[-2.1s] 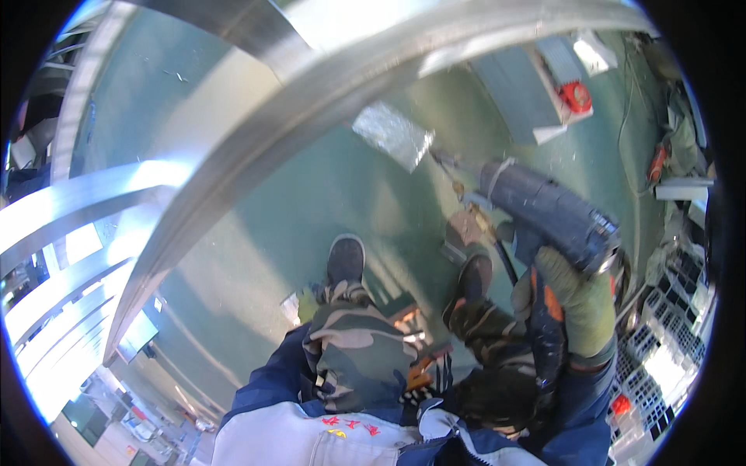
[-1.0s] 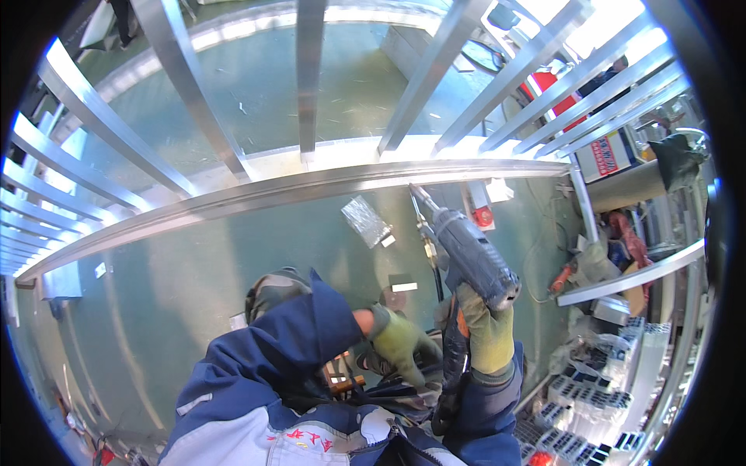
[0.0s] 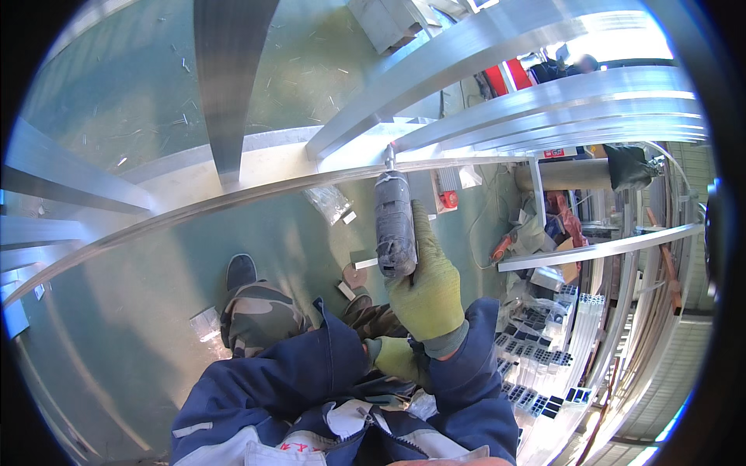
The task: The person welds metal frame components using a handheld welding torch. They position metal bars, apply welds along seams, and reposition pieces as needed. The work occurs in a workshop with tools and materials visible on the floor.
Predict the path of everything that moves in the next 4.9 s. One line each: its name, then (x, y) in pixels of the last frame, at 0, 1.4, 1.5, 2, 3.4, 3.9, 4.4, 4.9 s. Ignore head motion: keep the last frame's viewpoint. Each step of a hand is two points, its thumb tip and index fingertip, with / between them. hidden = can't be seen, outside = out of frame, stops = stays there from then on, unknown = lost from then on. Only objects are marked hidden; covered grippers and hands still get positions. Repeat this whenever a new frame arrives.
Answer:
handheld welding torch: (395, 227) (389, 219) (390, 220) (393, 229) (526, 341) (479, 263) (429, 267) (319, 289)
left hand: (426, 384)/(448, 372) (432, 376)/(453, 372) (432, 377)/(453, 374) (435, 376)/(453, 379) (316, 208)/(307, 177) (296, 136)/(288, 116) (322, 150)/(295, 121) (328, 155)/(301, 135)
right hand: (402, 261)/(420, 201) (388, 251)/(414, 194) (390, 253)/(415, 196) (398, 260)/(419, 204) (489, 243)/(451, 239) (456, 244)/(437, 241) (411, 245)/(394, 238) (310, 267)/(306, 267)

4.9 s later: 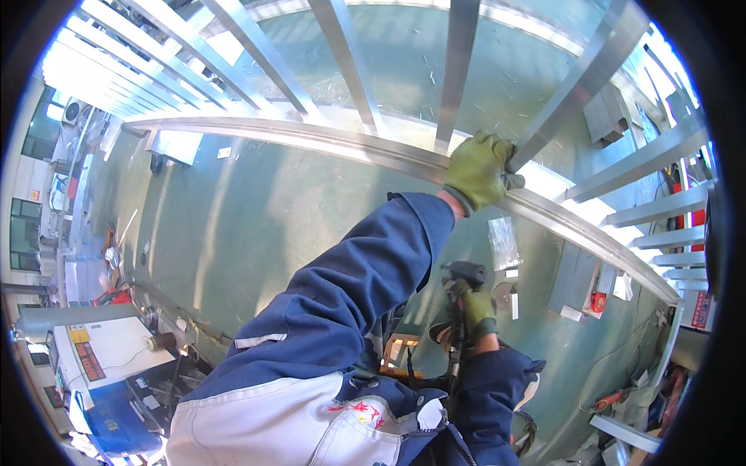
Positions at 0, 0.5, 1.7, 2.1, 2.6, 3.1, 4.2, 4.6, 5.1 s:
handheld welding torch: (462, 285) (443, 303) (425, 296) (436, 297) (418, 310) (395, 328) stops
square metal bar: (457, 68) (457, 68) (457, 68) (457, 68) (457, 68) (457, 68) (457, 68) (406, 6) (402, 27)
left hand: (528, 183)/(514, 156) (516, 165)/(521, 145) (457, 154)/(439, 119) (468, 160)/(455, 123) (468, 171)/(458, 130) (466, 151)/(462, 124) (407, 173)/(406, 152) (394, 136)/(391, 107) (392, 135)/(389, 112)
right hand: (464, 279)/(460, 280) (438, 300)/(436, 309) (425, 297)/(426, 306) (431, 297)/(430, 305) (425, 307)/(431, 310) (459, 128)/(491, 114) (458, 142)/(478, 118) (379, 106)/(394, 100) (381, 108)/(391, 107)

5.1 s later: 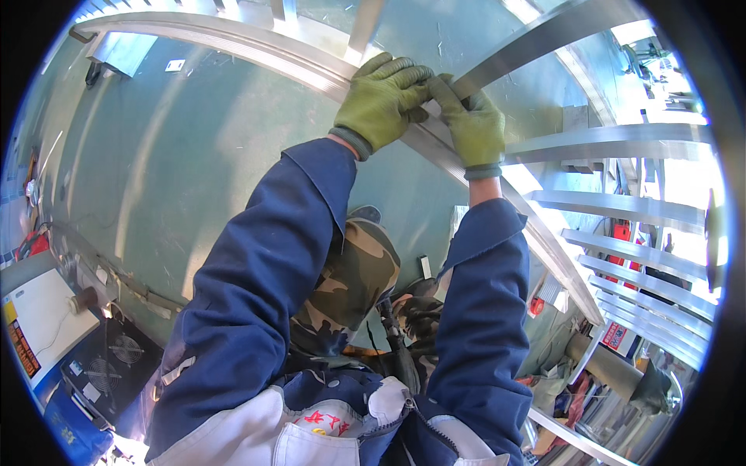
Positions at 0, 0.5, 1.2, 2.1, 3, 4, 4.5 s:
square metal bar: (539, 41) (525, 42) (513, 50) (516, 48) (530, 20) (507, 22) (536, 45)
right hand: (435, 84)/(438, 84) (438, 86)/(442, 82) (440, 87)/(445, 80) (491, 93)/(484, 76) (437, 117)/(447, 112) (444, 115)/(451, 113) (440, 114)/(454, 100)

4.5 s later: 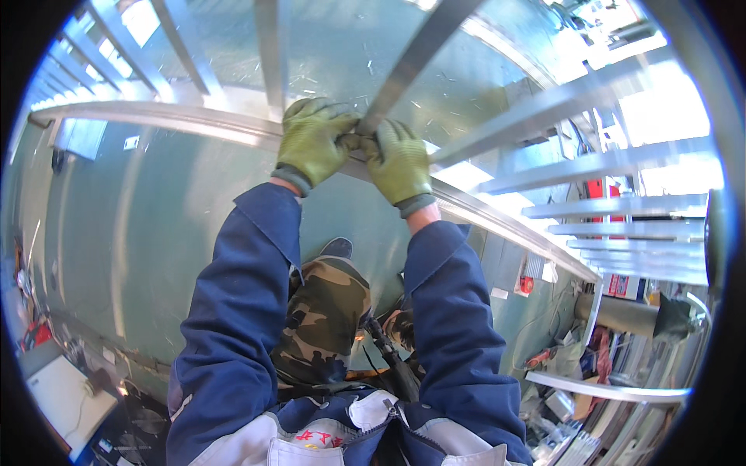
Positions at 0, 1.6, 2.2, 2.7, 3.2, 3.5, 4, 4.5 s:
square metal bar: (417, 58) (489, 111) (486, 118) (479, 121) (466, 131) (469, 130) (470, 129) (479, 122)
left hand: (356, 137)/(355, 120) (416, 155)/(428, 142) stops
right hand: (370, 142)/(379, 124) (430, 168)/(437, 159) (432, 174)/(441, 152) (428, 172)/(437, 154) (434, 169)/(441, 152) (434, 168)/(442, 151) (433, 169)/(441, 152) (464, 188)/(470, 163)

